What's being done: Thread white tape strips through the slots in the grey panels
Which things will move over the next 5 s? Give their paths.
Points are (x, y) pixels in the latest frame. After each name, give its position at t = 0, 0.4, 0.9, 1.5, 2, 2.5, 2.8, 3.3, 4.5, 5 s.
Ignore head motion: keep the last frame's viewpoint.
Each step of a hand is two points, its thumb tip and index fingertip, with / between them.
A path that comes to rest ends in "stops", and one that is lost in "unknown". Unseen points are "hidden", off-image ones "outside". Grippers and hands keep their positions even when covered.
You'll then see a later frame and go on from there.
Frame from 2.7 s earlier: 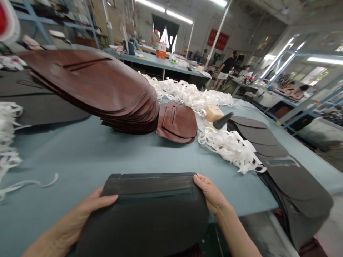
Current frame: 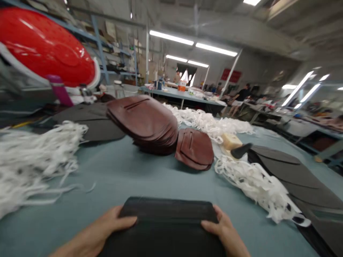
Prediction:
grey slotted panel: (166, 232) (166, 250) stops
white tape strip: hidden hidden hidden (227, 177) (194, 185) (216, 211) (216, 206) (204, 208) (191, 199) (184, 199)
left hand: (141, 217)/(144, 212) (134, 212)/(138, 200) (166, 189)/(165, 186) (230, 189)/(231, 191) (194, 176)/(194, 183) (217, 215)/(215, 224) (207, 195)/(206, 206) (204, 209)/(205, 215) (195, 214)/(198, 221) (196, 220)/(198, 229)
right hand: (203, 222)/(202, 207) (203, 213)/(207, 207) (237, 207)/(238, 206) (240, 190)/(233, 180) (243, 191)/(237, 179) (224, 193)/(218, 186) (218, 206)/(211, 195) (213, 210)/(207, 196) (200, 219)/(197, 222) (198, 220)/(195, 226)

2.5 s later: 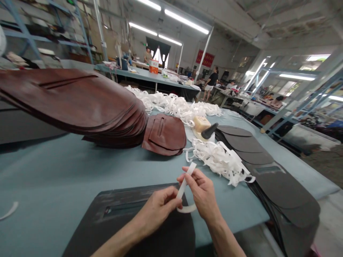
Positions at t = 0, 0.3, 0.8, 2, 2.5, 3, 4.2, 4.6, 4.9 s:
white tape strip: (181, 193) (179, 190) (165, 196) (151, 190) (146, 190) (163, 194) (201, 176) (144, 198) (141, 203)
white tape backing strip: hidden hidden hidden hidden hidden (157, 200) (55, 165) (51, 164) (51, 164)
left hand: (181, 196)/(180, 204) (169, 181)/(169, 191) (162, 197)/(165, 203) (155, 204)/(159, 210) (158, 209)/(160, 216) (147, 203)/(146, 211) (14, 176)/(19, 170) (130, 200)/(139, 188) (107, 216)/(102, 227)
right hand: (188, 174)/(184, 169) (181, 188)/(174, 180) (175, 194)/(168, 183) (160, 207)/(157, 211) (161, 207)/(158, 214) (180, 191)/(180, 197) (225, 179)/(224, 180) (160, 182)/(157, 182) (171, 182)/(171, 183)

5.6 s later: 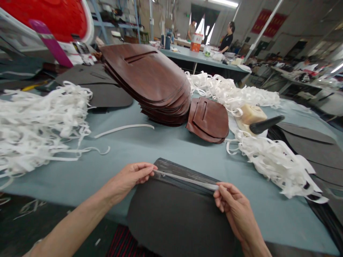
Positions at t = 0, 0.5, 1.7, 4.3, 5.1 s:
white tape strip: (186, 179) (191, 175) (192, 174) (191, 175) (184, 174)
left hand: (154, 168)/(157, 170) (162, 163)/(161, 166) (161, 162)/(160, 159) unknown
right hand: (221, 186)/(217, 187) (221, 185)/(221, 192) (223, 185)/(223, 187) (166, 170)/(166, 167) (217, 182)/(211, 177)

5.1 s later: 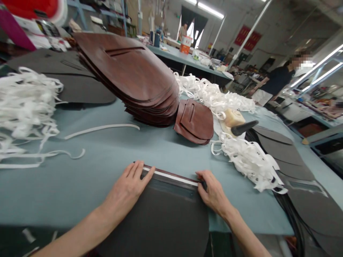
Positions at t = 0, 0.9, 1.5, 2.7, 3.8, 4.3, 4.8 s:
white tape strip: (170, 176) (162, 169) stops
white tape strip: (54, 153) (54, 153) (54, 153) (54, 153) (78, 166) (144, 177) (157, 183)
left hand: (139, 178)/(154, 168) (169, 186)/(175, 174) (172, 188)/(183, 177) (127, 181)/(139, 171) (94, 175)/(102, 176) (84, 168)/(88, 168) (139, 190)/(140, 192)
right hand: (202, 183)/(197, 178) (194, 182)/(191, 182) (192, 189)/(186, 185) (174, 193)/(168, 185) (121, 184)/(115, 174) (157, 184)/(159, 188) (172, 191)/(172, 196)

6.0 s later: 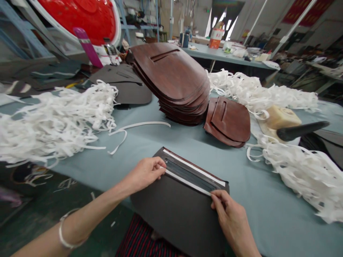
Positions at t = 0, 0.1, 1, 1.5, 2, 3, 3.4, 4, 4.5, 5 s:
white tape strip: (188, 183) (188, 183) (190, 179) (189, 179) (188, 179) (191, 180) (181, 177) stops
left hand: (166, 169)/(167, 168) (164, 168)/(164, 169) (163, 163)/(163, 164) (157, 178)/(175, 170) (164, 182)/(177, 172) (164, 175)/(174, 168) (166, 162)/(161, 149) (158, 165)/(158, 158) (156, 165)/(162, 161) (162, 169)/(167, 166)
right hand: (214, 195)/(212, 199) (213, 195)/(214, 202) (216, 194)/(216, 201) (220, 196)/(219, 202) (220, 197)/(220, 202) (218, 193)/(218, 190) (187, 178)/(185, 176) (180, 170)/(178, 173) (168, 168)/(164, 166) (177, 177)/(172, 174)

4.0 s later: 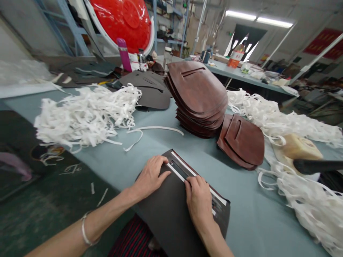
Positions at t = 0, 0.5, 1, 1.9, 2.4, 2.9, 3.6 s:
left hand: (169, 172)/(170, 164) (166, 171)/(172, 168) (172, 177)/(177, 175) (169, 182)/(179, 177) (170, 177)/(180, 173) (177, 189)/(187, 186) (192, 222)/(197, 200)
right hand: (188, 181)/(186, 183) (178, 177)/(173, 174) (185, 188)/(180, 184) (186, 193)/(182, 186) (204, 222)/(197, 206) (202, 221)/(195, 205) (206, 221)/(201, 214)

